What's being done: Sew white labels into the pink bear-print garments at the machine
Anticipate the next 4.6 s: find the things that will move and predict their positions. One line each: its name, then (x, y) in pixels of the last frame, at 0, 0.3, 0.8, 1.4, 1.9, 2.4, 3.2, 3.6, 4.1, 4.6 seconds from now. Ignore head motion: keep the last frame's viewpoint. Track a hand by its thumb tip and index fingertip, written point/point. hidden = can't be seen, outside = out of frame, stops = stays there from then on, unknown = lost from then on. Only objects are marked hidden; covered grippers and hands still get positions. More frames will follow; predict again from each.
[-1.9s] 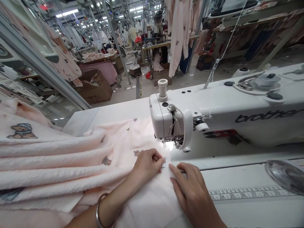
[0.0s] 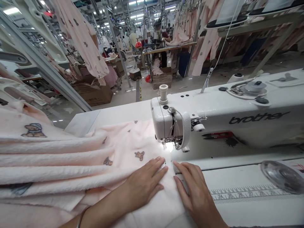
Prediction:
pink bear-print garment: (90, 166) (91, 165) (92, 158) (93, 156) (92, 157) (92, 159) (92, 158) (91, 159) (91, 158) (91, 155)
small white label: (166, 163) (166, 162) (162, 150) (162, 149) (161, 150) (162, 152) (162, 152) (161, 150) (161, 149) (160, 145)
left hand: (163, 186)/(168, 169) (163, 185)/(169, 168) (159, 169)/(164, 155) (159, 167)/(164, 154) (158, 168)/(164, 155) (158, 170)/(165, 156) (158, 171)/(164, 156) (157, 167)/(164, 154) (158, 166)/(164, 154) (158, 158)/(162, 148)
right hand: (179, 177)/(175, 163) (183, 177)/(171, 164) (178, 162)/(167, 152) (178, 161)/(167, 152) (178, 163)/(166, 152) (176, 166)/(167, 155) (179, 165)/(167, 155) (178, 164)/(166, 153) (180, 164)/(167, 153) (182, 164)/(167, 152)

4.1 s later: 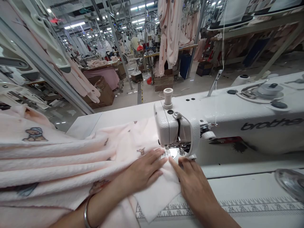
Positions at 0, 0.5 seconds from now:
left hand: (161, 173)/(168, 160) (161, 164)/(165, 153)

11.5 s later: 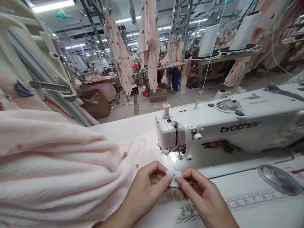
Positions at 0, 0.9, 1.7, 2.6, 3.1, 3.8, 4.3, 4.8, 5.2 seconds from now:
pink bear-print garment: (76, 174) (81, 172) (89, 175) (94, 175) (93, 175) (93, 173) (89, 175) (94, 175) (96, 167)
small white label: (174, 179) (162, 172) (171, 171) (173, 172) (173, 171) (173, 172) (174, 171) (173, 169) (168, 160)
left hand: (176, 176)/(170, 180) (160, 168)/(158, 173) (169, 166)/(167, 171) (169, 170)/(169, 173) (169, 170)/(169, 174) (168, 170)/(168, 172) (175, 200)/(176, 177) (174, 196)/(176, 175) (166, 181)/(170, 166)
right hand: (179, 176)/(181, 187) (191, 210)/(186, 213) (179, 191)/(180, 177) (180, 189)/(179, 176) (180, 190)/(179, 177) (179, 191)/(177, 175) (181, 190)/(178, 175) (179, 189)/(177, 173) (172, 176)/(172, 164)

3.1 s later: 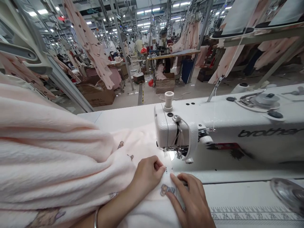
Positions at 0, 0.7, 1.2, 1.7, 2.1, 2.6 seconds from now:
pink bear-print garment: (78, 165) (79, 163) (73, 165) (79, 165) (83, 157) (83, 156)
small white label: (167, 170) (167, 170) (168, 170) (167, 168) (164, 157) (164, 156)
left hand: (163, 168)/(163, 171) (162, 168)/(162, 169) (164, 201)/(169, 177) (164, 196)/(170, 175) (158, 179)/(165, 163) (157, 174)/(164, 161)
right hand: (171, 191)/(173, 177) (170, 192)/(171, 175) (172, 192)/(171, 176) (170, 191)/(171, 173) (165, 175)/(167, 162) (166, 175)/(167, 161)

